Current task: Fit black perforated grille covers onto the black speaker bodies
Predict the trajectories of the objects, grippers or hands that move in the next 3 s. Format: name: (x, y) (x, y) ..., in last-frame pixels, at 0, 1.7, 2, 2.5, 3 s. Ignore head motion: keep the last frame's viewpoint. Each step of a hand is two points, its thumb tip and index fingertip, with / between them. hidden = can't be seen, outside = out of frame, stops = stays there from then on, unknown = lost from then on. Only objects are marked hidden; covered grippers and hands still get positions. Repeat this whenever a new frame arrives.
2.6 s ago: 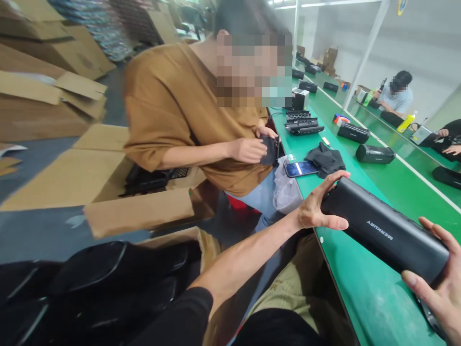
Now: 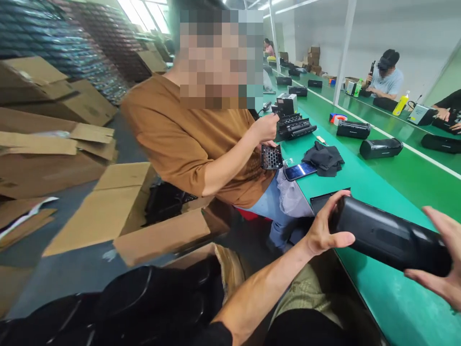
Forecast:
black speaker body: (390, 236) (388, 251) (421, 209) hidden hidden
black perforated grille cover: (323, 202) (323, 202) (323, 202) (332, 204) (351, 237)
left hand: (355, 243)/(351, 193) (353, 238)/(347, 230) (333, 196)/(330, 191) (332, 190)/(330, 199) (345, 217)/(344, 224)
right hand: (404, 264)/(419, 213) (394, 270)/(368, 232) (443, 221)/(423, 197) unknown

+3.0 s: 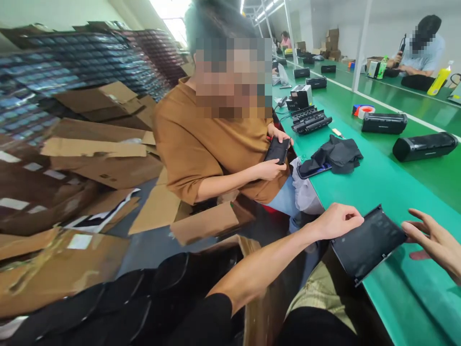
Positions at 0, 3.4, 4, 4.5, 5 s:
black perforated grille cover: (368, 244) (349, 252) (362, 239) hidden hidden
black speaker body: hidden hidden hidden (388, 241) (387, 229)
left hand: (361, 221)/(360, 228) (333, 225)/(371, 241) (347, 223)/(377, 220) (350, 230)/(365, 207) (353, 218)/(356, 192)

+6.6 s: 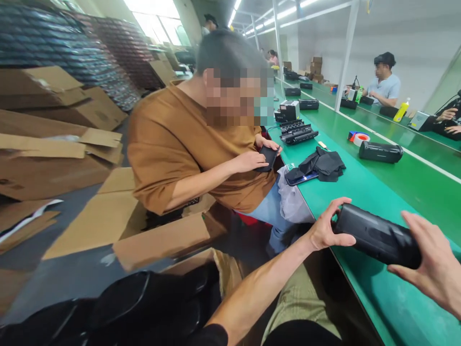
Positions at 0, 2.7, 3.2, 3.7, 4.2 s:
black speaker body: (377, 236) outside stops
black perforated grille cover: hidden outside (386, 232) stops
black mesh fabric piece: hidden hidden hidden (321, 162) (342, 146)
left hand: (355, 244)/(350, 200) (336, 226)/(352, 213) (329, 214)/(332, 214) (309, 202)/(312, 205) (302, 194)/(306, 194)
right hand: (391, 258)/(399, 217) outside unknown

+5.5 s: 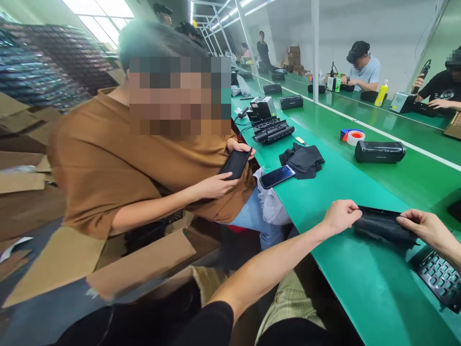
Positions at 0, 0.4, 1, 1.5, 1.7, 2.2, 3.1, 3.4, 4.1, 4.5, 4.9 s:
black perforated grille cover: (384, 217) (385, 225) (372, 236) (362, 255) (363, 257) stops
black mesh fabric piece: (383, 230) (385, 227) (372, 238) (362, 257) (363, 259) stops
left hand: (360, 214)/(358, 218) (360, 217)/(353, 210) (346, 219)/(337, 217) (333, 234)/(328, 229) (333, 240)/(329, 232) (335, 244)/(331, 235) (335, 257)/(333, 236) (335, 259)/(333, 237) (333, 255)/(332, 236) stops
right hand: (393, 218)/(400, 225) (397, 217)/(398, 209) (398, 230)/(397, 226) (391, 244)/(393, 241) (393, 247)/(394, 242) (395, 249)/(397, 243) (395, 250)/(399, 243) (393, 250)/(398, 244) (391, 249)/(396, 242) (393, 247)/(394, 240) (391, 245)/(395, 240)

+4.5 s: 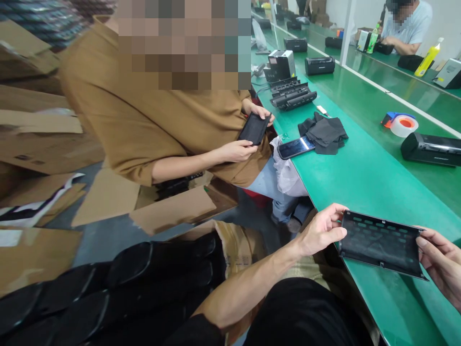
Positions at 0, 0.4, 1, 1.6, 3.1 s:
black perforated grille cover: (380, 244) (381, 244) (381, 242) (379, 244) (328, 219)
black mesh fabric piece: (380, 246) (381, 246) (381, 244) (379, 246) (328, 219)
left hand: (351, 235)/(349, 215) (350, 235)/(350, 216) (351, 233)/(348, 215) (339, 220)/(346, 215) (319, 189)/(352, 209)
right hand: (416, 239)/(415, 232) (415, 237)/(416, 232) (417, 234)/(413, 231) (415, 232)/(413, 232) outside

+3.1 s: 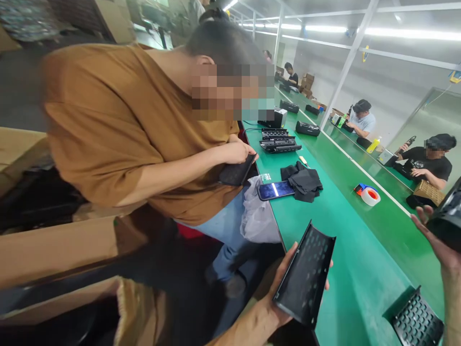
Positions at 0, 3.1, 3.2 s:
black speaker body: (447, 217) (382, 229) (376, 234)
right hand: outside/(460, 198) (365, 269)/(383, 229) (367, 271)/(384, 230)

